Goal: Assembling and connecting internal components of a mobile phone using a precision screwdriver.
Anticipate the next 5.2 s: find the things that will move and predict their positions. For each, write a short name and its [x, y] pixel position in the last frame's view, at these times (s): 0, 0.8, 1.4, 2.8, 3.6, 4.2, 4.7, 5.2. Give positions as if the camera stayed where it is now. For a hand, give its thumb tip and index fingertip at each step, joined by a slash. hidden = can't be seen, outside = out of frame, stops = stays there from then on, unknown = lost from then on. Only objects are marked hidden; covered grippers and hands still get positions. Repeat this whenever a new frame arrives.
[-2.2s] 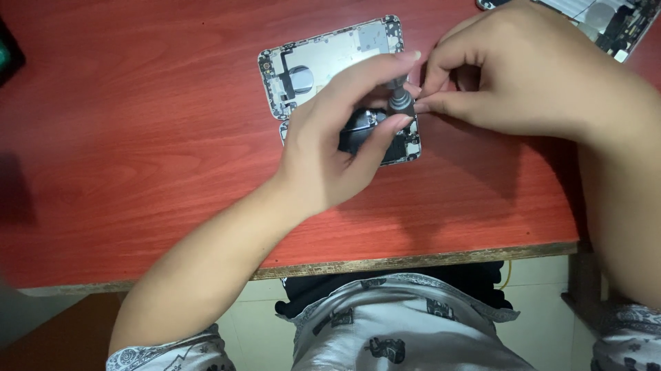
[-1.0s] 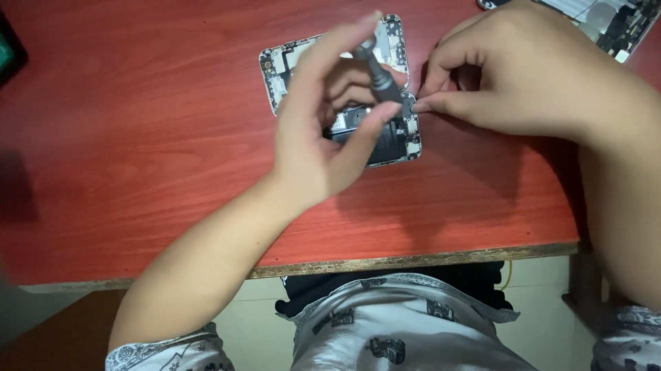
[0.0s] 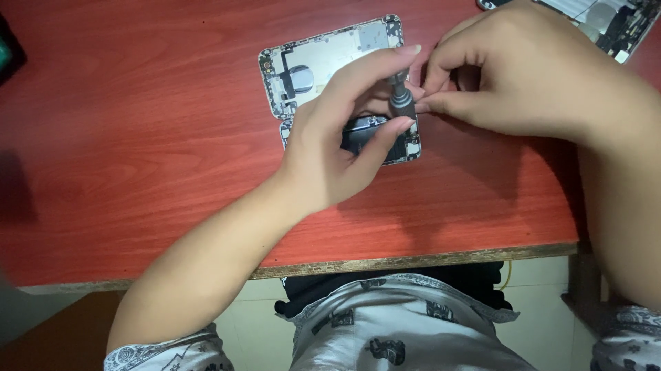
grey precision screwdriver: [401, 98] [399, 93] [399, 95] [398, 93] [408, 119] [407, 113] [404, 112] [391, 103]
left hand: [406, 116]/[406, 57] [405, 113]/[398, 53] [403, 116]/[399, 53] [403, 114]/[396, 52] [409, 129]/[423, 95] [406, 123]/[421, 87] [405, 123]/[419, 84] [395, 122]/[395, 68]
right hand: [426, 101]/[442, 100] [426, 102]/[442, 100] [424, 104]/[443, 102] [423, 104]/[441, 101] [435, 100]/[435, 102] [431, 101]/[438, 97] [429, 102]/[443, 101] [462, 119]/[461, 122]

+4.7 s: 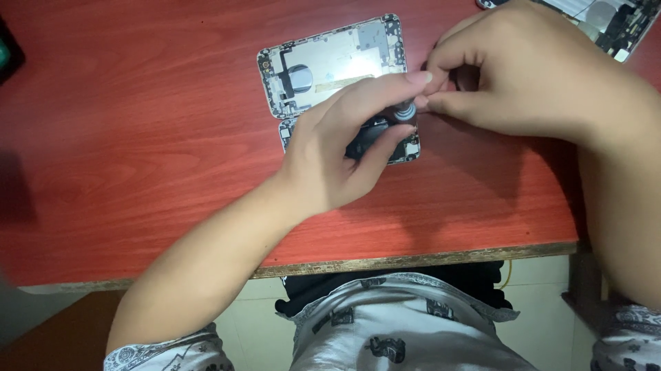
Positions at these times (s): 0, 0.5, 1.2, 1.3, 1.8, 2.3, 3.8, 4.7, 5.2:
grey precision screwdriver: [405, 110] [391, 102] [408, 110] [404, 98] [413, 102] [412, 131] [414, 92] stops
left hand: [406, 122]/[420, 82] [395, 120]/[395, 66] [410, 122]/[427, 80] [405, 115]/[421, 67] [406, 121]/[426, 69] [388, 145]/[453, 139] [410, 113]/[423, 53] [410, 113]/[429, 57] [409, 111]/[422, 52]
right hand: [430, 101]/[444, 100] [463, 117]/[462, 120] [417, 154]/[422, 161] [416, 155]/[420, 160] [416, 156]/[425, 164] [427, 151]/[428, 165] [419, 151]/[424, 159] stops

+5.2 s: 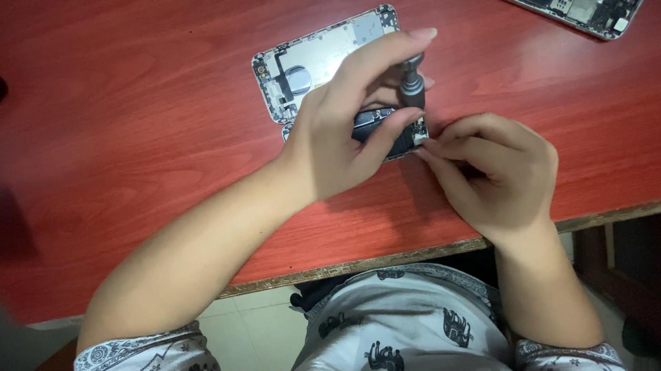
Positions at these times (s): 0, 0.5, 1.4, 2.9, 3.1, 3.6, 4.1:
grey precision screwdriver: [412, 83] hidden hidden [416, 94] [421, 96] [423, 133] [424, 103]
left hand: [409, 105]/[418, 44] [427, 151]/[446, 126] [432, 153]/[452, 127] [415, 118]/[422, 63] [419, 119]/[432, 65] [394, 153]/[473, 146] [381, 126]/[462, 106]
right hand: [422, 144]/[428, 152] [437, 136]/[444, 146] [445, 138]/[448, 137] [458, 125]/[468, 134] [487, 114]/[496, 131] [451, 140]/[456, 152] [433, 142]/[442, 152]

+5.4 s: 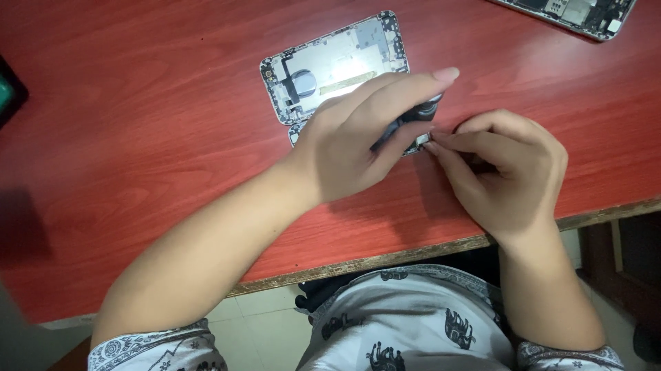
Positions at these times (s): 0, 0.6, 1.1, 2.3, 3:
left hand: [422, 120]/[445, 79] [418, 120]/[439, 81] [421, 117]/[447, 83] [429, 120]/[456, 90] [415, 113]/[452, 89]

